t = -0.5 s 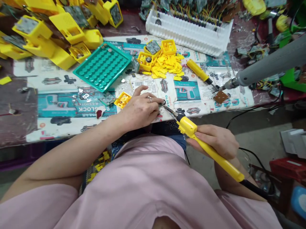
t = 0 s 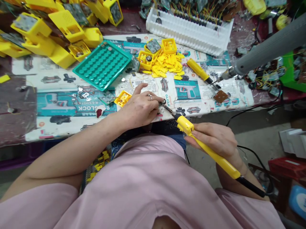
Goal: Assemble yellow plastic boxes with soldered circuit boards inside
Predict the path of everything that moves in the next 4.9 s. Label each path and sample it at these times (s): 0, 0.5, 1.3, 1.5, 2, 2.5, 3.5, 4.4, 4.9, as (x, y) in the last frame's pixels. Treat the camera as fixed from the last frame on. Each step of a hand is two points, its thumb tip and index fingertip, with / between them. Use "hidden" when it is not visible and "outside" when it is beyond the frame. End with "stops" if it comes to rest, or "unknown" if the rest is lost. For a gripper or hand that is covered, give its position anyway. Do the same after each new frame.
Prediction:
yellow soldering gun: (194, 134) (200, 135) (195, 135) (194, 136) (191, 134) (193, 135) (208, 140) (236, 148) (212, 132)
left hand: (157, 108)/(154, 115) (156, 107)/(153, 114) (156, 110)/(154, 115) (156, 109)/(153, 115) (157, 109)/(153, 109) (155, 109)/(155, 111) (151, 111)/(148, 115) unknown
right hand: (187, 140)/(191, 140) (190, 139)/(195, 136) (189, 137)/(194, 137) (188, 136)/(193, 137) (184, 137)/(189, 137) (186, 136)/(191, 136) (198, 138)/(204, 139) (233, 145)/(238, 141) (203, 127)/(212, 126)

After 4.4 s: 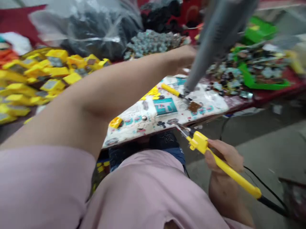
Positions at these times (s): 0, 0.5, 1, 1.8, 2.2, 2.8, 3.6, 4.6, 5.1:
yellow soldering gun: (208, 151) (191, 139) (176, 137) (157, 140) (159, 142) (146, 148) (149, 143) (144, 147) (150, 147)
open yellow plastic box: (116, 122) (116, 122) (114, 121) (121, 119) hidden hidden hidden hidden hidden
small grey-green circuit board: hidden (94, 124) (85, 126) hidden hidden hidden hidden hidden hidden
right hand: (207, 148)/(207, 143) (185, 136)/(188, 134) (171, 135)/(173, 129) (154, 143)/(156, 140) (158, 145)/(157, 136) (142, 151)/(145, 148) (149, 145)/(145, 138) (142, 151)/(141, 149) (149, 149)/(146, 143)

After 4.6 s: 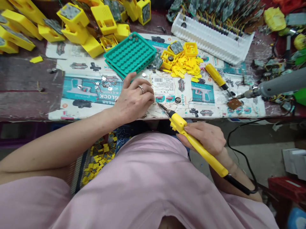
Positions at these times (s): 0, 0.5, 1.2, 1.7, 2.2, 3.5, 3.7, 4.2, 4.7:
yellow soldering gun: (185, 132) (190, 133) (187, 134) (205, 129) (190, 95) (208, 113) (212, 117) (197, 128) (186, 128)
small round black buzzer: (178, 100) (178, 100) (178, 100) (178, 100) (178, 99) (159, 96) stops
open yellow plastic box: hidden hidden (147, 95) (150, 91) hidden (138, 103) (146, 100) stops
small grey-green circuit board: hidden hidden hidden hidden hidden (129, 113) (138, 109) stops
left hand: (154, 97)/(153, 102) (156, 99)/(153, 104) (152, 99)/(151, 103) (149, 102)/(153, 97) (150, 95)/(151, 98) (144, 100)/(148, 103) (149, 97)/(150, 100) stops
right hand: (180, 135)/(185, 133) (184, 134)/(189, 129) (181, 136)/(185, 129) (191, 139)/(203, 118) (180, 103)/(179, 94) unknown

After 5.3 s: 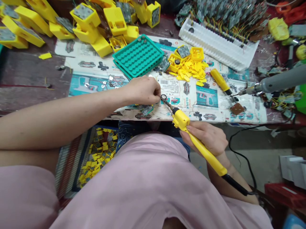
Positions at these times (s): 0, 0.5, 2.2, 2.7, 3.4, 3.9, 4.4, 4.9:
yellow soldering gun: (188, 130) (191, 132) (194, 135) (190, 134) (192, 131) (193, 136) (188, 136) (186, 137)
right hand: (182, 130)/(187, 130) (185, 133)/(188, 133) (187, 135)/(194, 133) (184, 136)/(188, 135) (187, 133)/(192, 131) (187, 137)/(192, 130) (184, 138)/(182, 132) (183, 139)/(180, 136)

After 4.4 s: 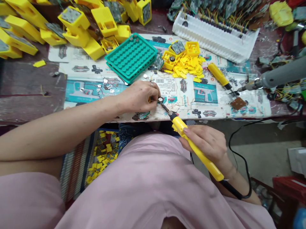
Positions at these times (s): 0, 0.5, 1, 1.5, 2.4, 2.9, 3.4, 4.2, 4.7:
yellow soldering gun: (187, 135) (185, 137) (188, 137) (201, 131) (181, 98) (183, 89) (171, 88) (176, 88) (175, 88)
open yellow plastic box: (151, 99) (151, 99) (151, 99) (151, 99) (151, 99) (151, 99) (143, 98) (144, 102) hidden
left hand: (155, 102)/(154, 104) (155, 102)/(154, 105) (155, 102)/(153, 106) (154, 102)/(153, 105) (153, 101)/(152, 102) (147, 90)/(142, 94) (149, 99)/(150, 100) (151, 107)/(151, 108) (153, 105)/(150, 107)
right hand: (183, 138)/(180, 132) (182, 139)/(178, 136) (184, 139)/(183, 136) (190, 138)/(204, 124) (170, 111)/(167, 103) (167, 108)/(170, 93) (161, 105)/(158, 94) (164, 106)/(160, 95) (163, 108)/(162, 95)

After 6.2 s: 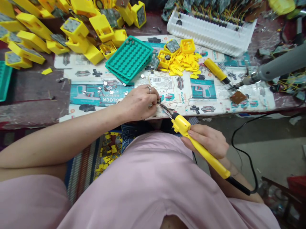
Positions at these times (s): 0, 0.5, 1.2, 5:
yellow soldering gun: (189, 134) (186, 135) (190, 136) (237, 72)
left hand: (154, 105)/(154, 108) (156, 104)/(154, 107) (155, 104)/(154, 108) (136, 114)/(138, 110)
right hand: (183, 138)/(185, 136) (182, 139)/(183, 138) (185, 138)/(187, 136) (172, 115)/(167, 107)

